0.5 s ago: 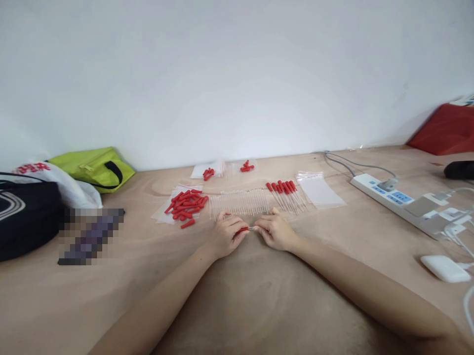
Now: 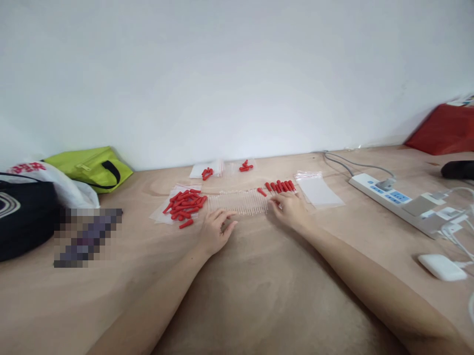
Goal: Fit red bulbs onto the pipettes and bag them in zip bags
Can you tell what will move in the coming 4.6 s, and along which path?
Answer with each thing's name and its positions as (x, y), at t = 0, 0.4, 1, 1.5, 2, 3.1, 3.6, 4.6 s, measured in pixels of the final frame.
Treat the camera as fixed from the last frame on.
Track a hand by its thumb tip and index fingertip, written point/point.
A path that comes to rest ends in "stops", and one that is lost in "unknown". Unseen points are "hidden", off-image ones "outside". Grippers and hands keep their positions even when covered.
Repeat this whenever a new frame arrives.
red rubber bulb: (186, 224) (186, 224) (188, 223) (219, 208) (240, 222) (242, 228) (241, 231) (259, 197)
clear glass pipette: hidden hidden hidden (266, 198) (258, 218) (256, 226) (254, 228) (270, 205)
left hand: (235, 222)/(237, 216) (234, 223)/(229, 226) (184, 230)/(183, 224) (223, 214)/(226, 207) (246, 227)/(242, 220) (248, 230)/(249, 231) (251, 232)/(250, 233) (238, 226)/(239, 215)
right hand: (272, 203)/(271, 205) (277, 190)/(280, 192) (267, 195)/(268, 198) (268, 193)/(268, 194) (266, 222)/(259, 220) (263, 225)/(258, 227) (259, 228)/(255, 231) (272, 206)/(270, 208)

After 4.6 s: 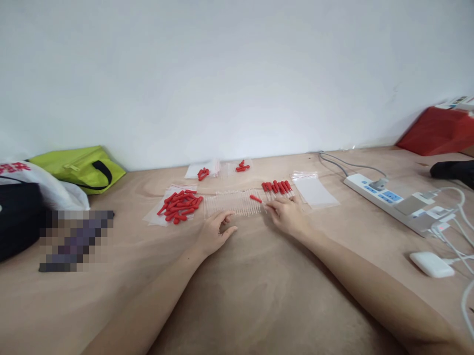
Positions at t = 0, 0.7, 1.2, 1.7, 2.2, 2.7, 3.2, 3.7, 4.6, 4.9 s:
red rubber bulb: (256, 198) (265, 188) hidden hidden hidden hidden hidden hidden hidden hidden
red rubber bulb: hidden hidden (188, 204) (195, 198) (230, 212) (233, 216) (236, 218) (240, 228) (239, 230) (239, 221)
clear glass pipette: hidden hidden hidden (263, 205) (258, 206) (250, 217) (249, 217) (251, 224) (248, 229) (250, 221)
left hand: (234, 227)/(235, 216) (237, 228)/(238, 230) (197, 203)/(193, 201) (201, 198)/(199, 198) (233, 215)/(233, 212) (238, 220)/(238, 218) (240, 221)/(243, 219) (243, 228)/(245, 228) (244, 230)/(244, 231) (240, 223)/(243, 217)
right hand: (268, 207)/(267, 209) (269, 193)/(272, 195) (264, 200)/(267, 203) (264, 201)/(268, 203) (270, 214)/(259, 210) (256, 219)/(254, 218) (256, 220)/(253, 219) (256, 223)/(251, 224) (252, 227)/(251, 231) (254, 221)/(254, 222)

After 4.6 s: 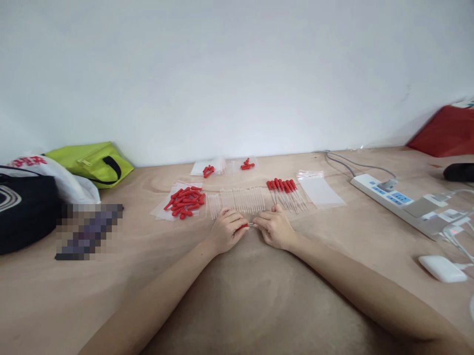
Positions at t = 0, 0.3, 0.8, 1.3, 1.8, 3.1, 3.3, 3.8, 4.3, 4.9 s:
red rubber bulb: (243, 227) (243, 218) (267, 183) (268, 185) (268, 185) hidden hidden hidden hidden hidden
clear glass pipette: (253, 226) (254, 218) (273, 194) hidden hidden hidden hidden hidden hidden hidden
red rubber bulb: hidden hidden hidden hidden (191, 204) (239, 217) (238, 217) (240, 224) stops
clear glass pipette: hidden hidden hidden hidden (261, 202) (254, 213) (253, 215) (254, 222) stops
left hand: (248, 226)/(248, 228) (244, 220)/(247, 214) (238, 221)/(240, 217) (211, 201)/(209, 202) (197, 208)/(194, 206) (243, 222)/(241, 213) (242, 221)/(243, 215) (246, 224)/(247, 226) stops
right hand: (256, 224)/(255, 228) (259, 218)/(258, 219) (271, 190)/(273, 188) (264, 195)/(267, 198) (262, 197)/(266, 202) (261, 216)/(257, 216) (260, 218)/(256, 217) (260, 220)/(257, 222) (260, 221)/(258, 224) (259, 222)/(257, 226)

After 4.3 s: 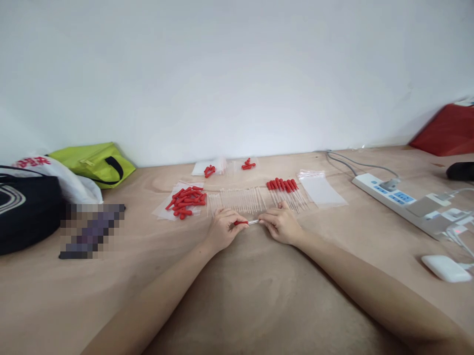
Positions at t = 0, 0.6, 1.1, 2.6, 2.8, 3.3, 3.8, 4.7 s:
red rubber bulb: (241, 223) (240, 224) (240, 224) (243, 223) (242, 217) (265, 185) stops
clear glass pipette: (255, 222) (253, 223) (252, 222) (254, 222) (254, 217) (272, 196) hidden hidden
left hand: (248, 224)/(247, 225) (249, 225)/(244, 226) (250, 223)/(246, 224) (249, 223)/(249, 224) (247, 221)/(248, 214) (241, 219)/(243, 214) (215, 199)/(215, 199) (216, 196)/(214, 193)
right hand: (262, 220)/(259, 223) (260, 221)/(258, 225) (258, 221)/(258, 225) (258, 220)/(254, 222) (258, 217)/(257, 219) (269, 189)/(270, 191) (264, 195)/(267, 199) (273, 208)/(265, 204)

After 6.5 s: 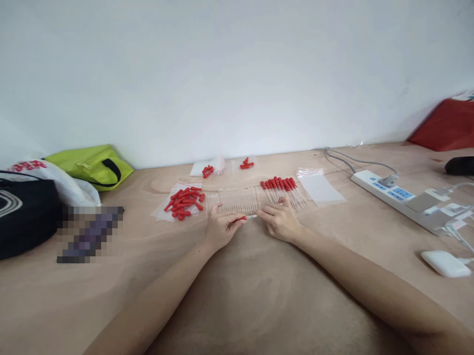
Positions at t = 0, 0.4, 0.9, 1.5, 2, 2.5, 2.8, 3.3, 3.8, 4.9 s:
red rubber bulb: (241, 218) (241, 223) (239, 224) (268, 182) (268, 183) hidden hidden hidden hidden hidden
clear glass pipette: (253, 217) (253, 220) (252, 221) (273, 192) (273, 193) hidden hidden hidden hidden hidden
red rubber bulb: hidden hidden hidden hidden hidden (200, 199) (202, 198) (242, 219) (242, 219) (243, 226)
clear glass pipette: hidden hidden hidden hidden hidden (257, 201) (258, 200) (257, 212) (255, 218) (255, 223)
left hand: (244, 220)/(246, 220) (246, 224)/(247, 225) (246, 224)/(247, 223) (236, 218)/(232, 212) (235, 216)/(233, 216) (202, 203)/(197, 204) (205, 200)/(202, 197) (247, 221)/(247, 220) (245, 221)/(246, 220) (247, 225)/(245, 227)
right hand: (269, 218)/(255, 215) (266, 221)/(255, 221) (261, 222)/(254, 222) (273, 192)/(273, 189) (271, 191)/(273, 192) (259, 196)/(264, 200) (260, 193)/(263, 195) (267, 216)/(259, 212) (263, 219)/(255, 217) (261, 222)/(258, 225)

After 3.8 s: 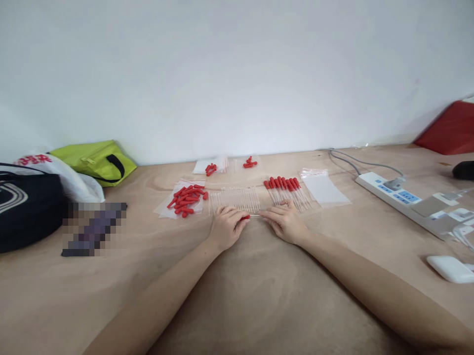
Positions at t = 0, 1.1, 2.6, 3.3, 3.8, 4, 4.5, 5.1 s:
red rubber bulb: (245, 218) (246, 225) (272, 180) hidden hidden hidden hidden hidden
clear glass pipette: (258, 217) (258, 222) (277, 192) hidden hidden hidden hidden hidden
red rubber bulb: hidden hidden hidden (195, 196) (204, 190) (242, 212) (245, 216) (247, 217)
clear glass pipette: hidden hidden hidden (255, 200) (258, 188) (270, 197) (261, 208) (258, 217)
left hand: (248, 220)/(249, 219) (250, 224)/(248, 226) (242, 218)/(242, 208) (201, 197)/(200, 197) (206, 194)/(204, 194) (235, 215)/(236, 213) (246, 217)/(247, 218) (248, 218)/(251, 219)
right hand: (266, 219)/(258, 216) (264, 221)/(261, 224) (276, 188)/(278, 189) (258, 196)/(261, 200) (262, 193)/(262, 194) (276, 204)/(268, 198) (268, 212)/(262, 212) (265, 217)/(259, 218)

